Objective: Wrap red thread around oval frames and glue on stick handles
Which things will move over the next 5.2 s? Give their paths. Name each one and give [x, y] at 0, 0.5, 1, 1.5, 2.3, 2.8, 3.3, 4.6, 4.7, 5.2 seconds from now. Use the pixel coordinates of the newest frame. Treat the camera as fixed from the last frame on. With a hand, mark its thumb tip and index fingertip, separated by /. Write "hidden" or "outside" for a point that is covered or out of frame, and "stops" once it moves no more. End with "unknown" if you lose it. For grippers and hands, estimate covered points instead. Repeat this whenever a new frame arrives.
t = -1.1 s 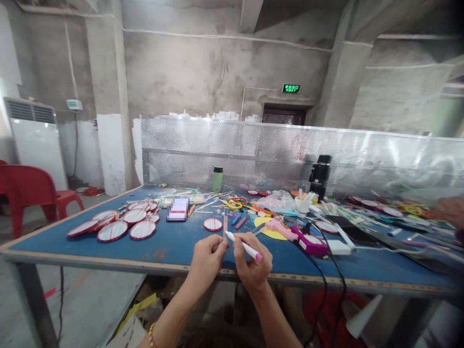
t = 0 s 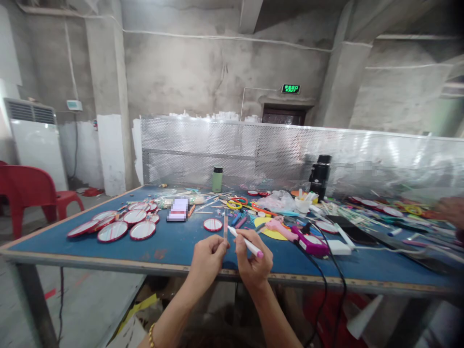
white marker with pink end: [246, 243] [245, 243] [247, 242] [250, 243] [252, 244] [251, 232] [250, 224] [250, 224] [250, 224] hidden
pink marker: [241, 223] [241, 223] [241, 223] [241, 223] [241, 223] [241, 223] [241, 223] [258, 205] [261, 208] [261, 215]
right hand: [240, 238]/[235, 234] [239, 240]/[233, 234] [240, 238]/[235, 234] [245, 239]/[239, 237] [247, 239]/[241, 234] [250, 219]/[249, 222] [258, 215]/[255, 218] [253, 207]/[248, 208] [259, 206]/[257, 207] [262, 212]/[258, 213]

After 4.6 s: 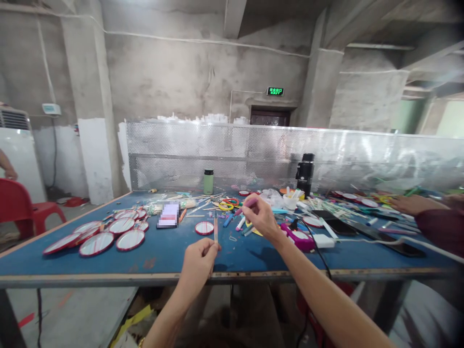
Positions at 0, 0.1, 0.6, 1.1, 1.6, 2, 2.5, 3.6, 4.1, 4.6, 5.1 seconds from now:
pink marker: [246, 205] [249, 208] [249, 215] [242, 225] [239, 227] [240, 226] [239, 227] [236, 227] [236, 228] [240, 229] [236, 232]
right hand: [242, 207]/[237, 209] [248, 206]/[245, 207] [251, 211]/[247, 213] [238, 224]/[234, 222] [233, 226]/[230, 226] [236, 226]/[231, 225] [234, 227]/[230, 227] [233, 228]/[228, 227] [233, 227]/[229, 227] [236, 228]/[232, 226] [230, 232]/[226, 231]

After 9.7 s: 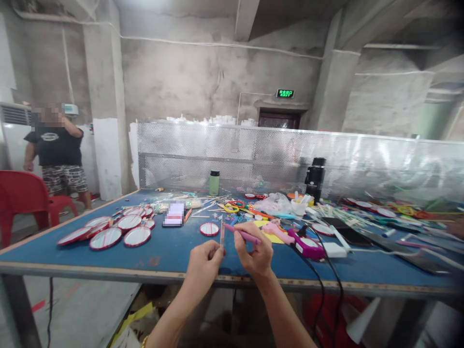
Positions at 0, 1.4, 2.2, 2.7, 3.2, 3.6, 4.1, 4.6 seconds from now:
pink marker: [242, 234] [242, 234] [249, 230] [253, 228] stops
teal marker: hidden hidden [254, 236] [254, 236] [256, 239] [264, 212] [261, 217] [278, 205]
right hand: [237, 234]/[233, 232] [236, 234]/[232, 233] [253, 224]/[252, 227] [261, 217]/[258, 219] [250, 232]/[246, 233] [261, 213]/[263, 215] [260, 212]/[261, 224] [273, 204]/[271, 202]

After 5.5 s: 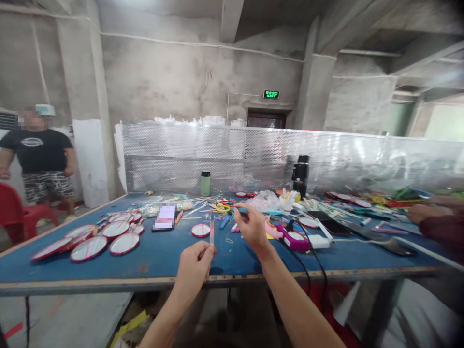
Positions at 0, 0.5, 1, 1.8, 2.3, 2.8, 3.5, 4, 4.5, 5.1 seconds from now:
teal marker: [242, 211] hidden hidden [242, 216] [237, 222] stops
right hand: [235, 209]/[232, 206] [231, 223]/[229, 222] [231, 212]/[228, 213] [237, 214]/[234, 214] [232, 219]/[229, 220] stops

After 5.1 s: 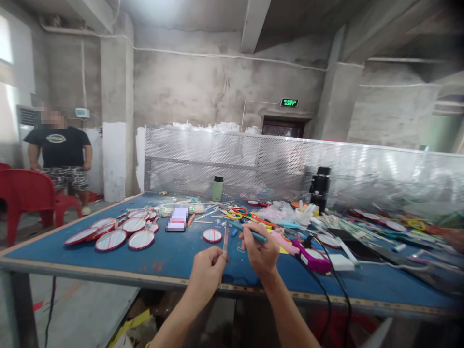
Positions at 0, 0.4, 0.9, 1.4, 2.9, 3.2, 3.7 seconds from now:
right hand: [246, 229]/[242, 229] [246, 230]/[242, 229] [246, 231]/[242, 229] [245, 233]/[240, 232] [245, 235]/[240, 235] stops

